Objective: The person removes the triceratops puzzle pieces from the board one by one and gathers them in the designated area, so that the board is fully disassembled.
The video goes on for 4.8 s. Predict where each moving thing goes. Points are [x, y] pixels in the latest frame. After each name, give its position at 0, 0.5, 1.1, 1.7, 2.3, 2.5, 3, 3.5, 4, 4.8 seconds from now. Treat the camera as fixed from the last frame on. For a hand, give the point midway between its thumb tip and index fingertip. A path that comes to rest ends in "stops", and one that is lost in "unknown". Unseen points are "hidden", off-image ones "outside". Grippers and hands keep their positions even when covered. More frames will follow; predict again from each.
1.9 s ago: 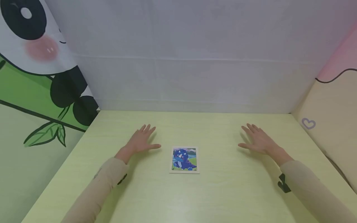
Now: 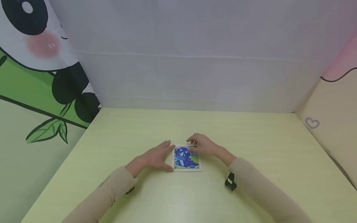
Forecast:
blue and purple corner puzzle piece: [179, 151] [179, 151] [179, 150] [178, 150] [178, 150] [178, 150] [179, 150] [179, 149] [179, 149] [195, 144]
right hand: [182, 146] [175, 148] [174, 149] [175, 150] [174, 149] [175, 150] [174, 149] [175, 149] [176, 148] [191, 144]

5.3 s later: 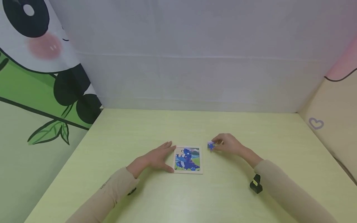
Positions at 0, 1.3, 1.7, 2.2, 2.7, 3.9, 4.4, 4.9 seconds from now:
right hand: [207, 145] [209, 146] [206, 145] [190, 147] [185, 151] stops

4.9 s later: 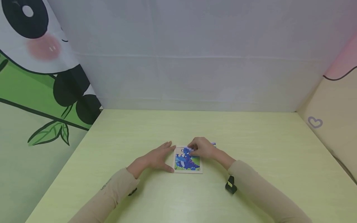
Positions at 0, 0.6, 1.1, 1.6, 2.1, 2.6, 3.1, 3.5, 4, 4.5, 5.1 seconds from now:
blue dinosaur-frill edge puzzle piece: [187, 151] [187, 151] [189, 151] [203, 147] [221, 145] [224, 146] stops
right hand: [183, 150] [184, 150] [186, 150] [201, 147] [218, 145] [220, 146] [220, 145] [220, 145] [207, 144] [192, 150] [191, 152]

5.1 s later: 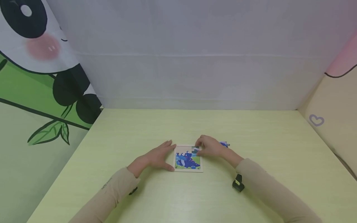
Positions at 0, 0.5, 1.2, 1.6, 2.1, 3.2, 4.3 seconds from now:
sky and hills corner puzzle piece: [195, 151] [195, 150] [195, 150] [200, 149] [220, 143] [235, 146] [235, 145]
right hand: [190, 151] [190, 150] [191, 149] [196, 148] [216, 142] [231, 145] [227, 143]

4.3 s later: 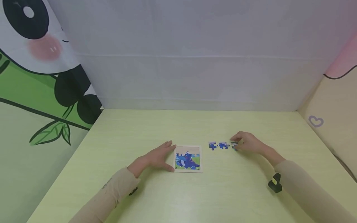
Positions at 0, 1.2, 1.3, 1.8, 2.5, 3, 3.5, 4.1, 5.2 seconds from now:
light blue dinosaur-snout edge puzzle piece: [180, 158] [180, 158] [180, 158] [179, 158] [180, 158] [180, 157] [185, 154] [209, 153] [214, 150]
right hand: [227, 143] [179, 155] [179, 155] [176, 157] [177, 155] [177, 154] [183, 151] [206, 150] [211, 148]

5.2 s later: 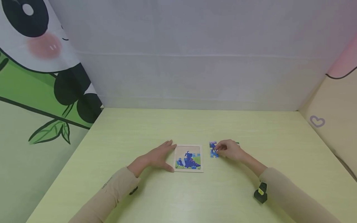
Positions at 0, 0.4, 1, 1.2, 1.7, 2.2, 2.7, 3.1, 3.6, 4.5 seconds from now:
right hand: [211, 151] [211, 152] [211, 152] [212, 152] [210, 149] [190, 152] [183, 156] stops

